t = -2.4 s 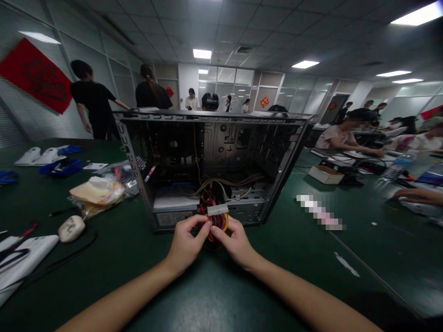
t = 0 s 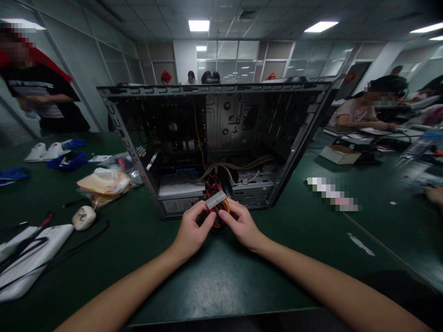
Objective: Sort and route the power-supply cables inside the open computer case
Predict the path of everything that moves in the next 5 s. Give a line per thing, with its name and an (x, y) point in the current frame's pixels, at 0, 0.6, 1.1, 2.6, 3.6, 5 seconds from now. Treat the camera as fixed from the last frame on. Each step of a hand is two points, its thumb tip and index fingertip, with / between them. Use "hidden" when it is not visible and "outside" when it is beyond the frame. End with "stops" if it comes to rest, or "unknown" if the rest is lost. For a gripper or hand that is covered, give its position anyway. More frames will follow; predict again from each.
white ATX power connector with multicolored wires: (215, 199) (214, 200) (212, 201) (209, 205) (206, 207) (204, 209)
left hand: (215, 213)/(219, 208) (217, 213)/(219, 205) (215, 213)/(217, 209) (214, 213)/(217, 214) (212, 213)/(214, 215) (212, 212)/(213, 215)
right hand: (220, 211)/(212, 212) (219, 212)/(216, 218) (218, 214)/(215, 219) stops

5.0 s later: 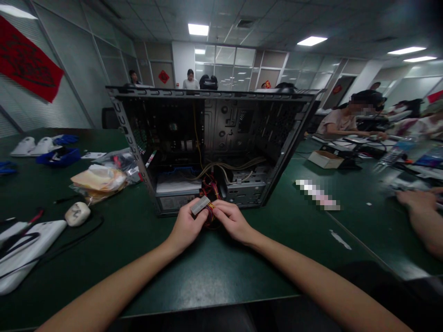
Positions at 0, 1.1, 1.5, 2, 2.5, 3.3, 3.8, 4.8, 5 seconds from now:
white ATX power connector with multicolored wires: (200, 206) (203, 206) (200, 209) (200, 208) (200, 208) (208, 202) (180, 169) (170, 147) (170, 147)
left hand: (208, 209)/(208, 212) (212, 213)/(211, 214) (211, 219)/(208, 223) (211, 217)/(210, 218) (211, 214)/(211, 213) (210, 212)/(213, 208) (207, 206)/(205, 215) stops
right hand: (214, 210)/(209, 218) (210, 224)/(210, 224) (209, 227)/(211, 230) (210, 221)/(214, 228) (210, 220)/(216, 225) (212, 214)/(215, 219) (190, 183)/(190, 182) (175, 151)/(179, 153) (175, 151)/(180, 154)

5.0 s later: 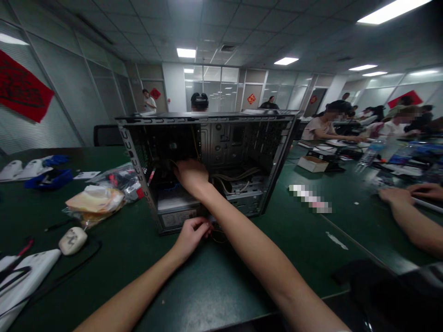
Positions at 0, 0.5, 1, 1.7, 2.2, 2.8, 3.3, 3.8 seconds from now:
white ATX power connector with multicolored wires: (173, 165) hidden hidden (175, 169) (175, 169) (237, 229) (226, 227) (227, 222)
left hand: (212, 222)/(212, 230) (210, 223)/(210, 231) (206, 223)/(209, 221) (184, 201)/(193, 187) (176, 196)/(190, 194) (223, 240)/(219, 253) (215, 234)/(220, 235) (214, 231)/(218, 231)
right hand: (176, 167)/(180, 169) (173, 167)/(174, 171) (173, 168)/(172, 173) (219, 229)/(221, 226) (217, 243)/(212, 237) (231, 243)/(225, 239) (215, 240)/(215, 238) (220, 231)/(219, 236)

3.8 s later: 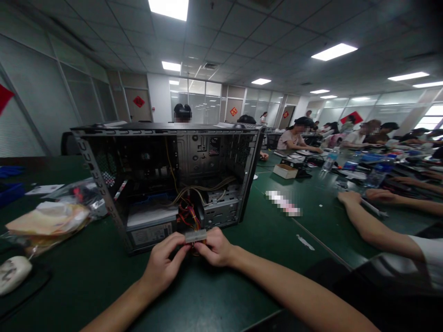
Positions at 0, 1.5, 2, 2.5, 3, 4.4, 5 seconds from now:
white ATX power connector with multicolored wires: (195, 237) (187, 244) (188, 247) (186, 248) (188, 242) stops
left hand: (188, 247)/(193, 247) (190, 252)/(193, 255) (191, 254)/(195, 255) (193, 255)/(195, 258) (192, 249)/(195, 254) (193, 247)/(202, 238) (193, 249)/(201, 247)
right hand: (195, 246)/(195, 252) (192, 252)/(189, 251) (194, 254)/(189, 254) (195, 254)/(192, 256) (196, 253)/(192, 255) (198, 251)/(202, 254) (200, 253)/(204, 254)

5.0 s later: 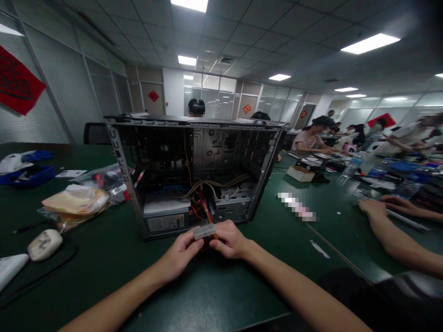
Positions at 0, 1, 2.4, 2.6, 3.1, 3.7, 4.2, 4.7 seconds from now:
white ATX power connector with multicolored wires: (204, 231) (206, 234) (206, 235) (205, 230) (203, 227) (200, 225) (199, 222) (196, 233)
left hand: (204, 240)/(211, 240) (209, 243)/(217, 238) (207, 246)/(216, 239) (204, 240)/(212, 239) (204, 238)/(212, 235) (202, 236)/(208, 245) (198, 232)/(205, 237) (205, 242)/(208, 238)
right hand: (210, 245)/(213, 247) (215, 246)/(215, 244) (216, 245)/(213, 242) (215, 242)/(210, 241) (216, 240)/(212, 242) (213, 237)/(213, 239) (211, 234)/(213, 238) (209, 238)/(212, 240)

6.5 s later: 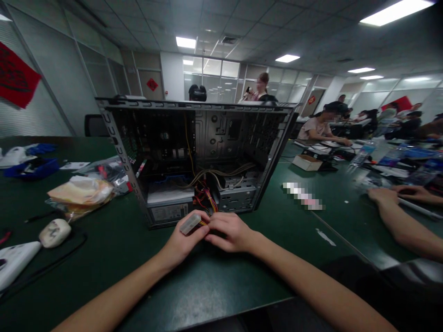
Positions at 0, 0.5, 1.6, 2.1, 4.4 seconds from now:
white ATX power connector with multicolored wires: (190, 224) (186, 226) (221, 186) (156, 157) (159, 156)
right hand: (207, 239)/(206, 235) (200, 244)/(202, 243) (219, 200)/(218, 198) (161, 165)/(166, 166) (174, 236)/(175, 228)

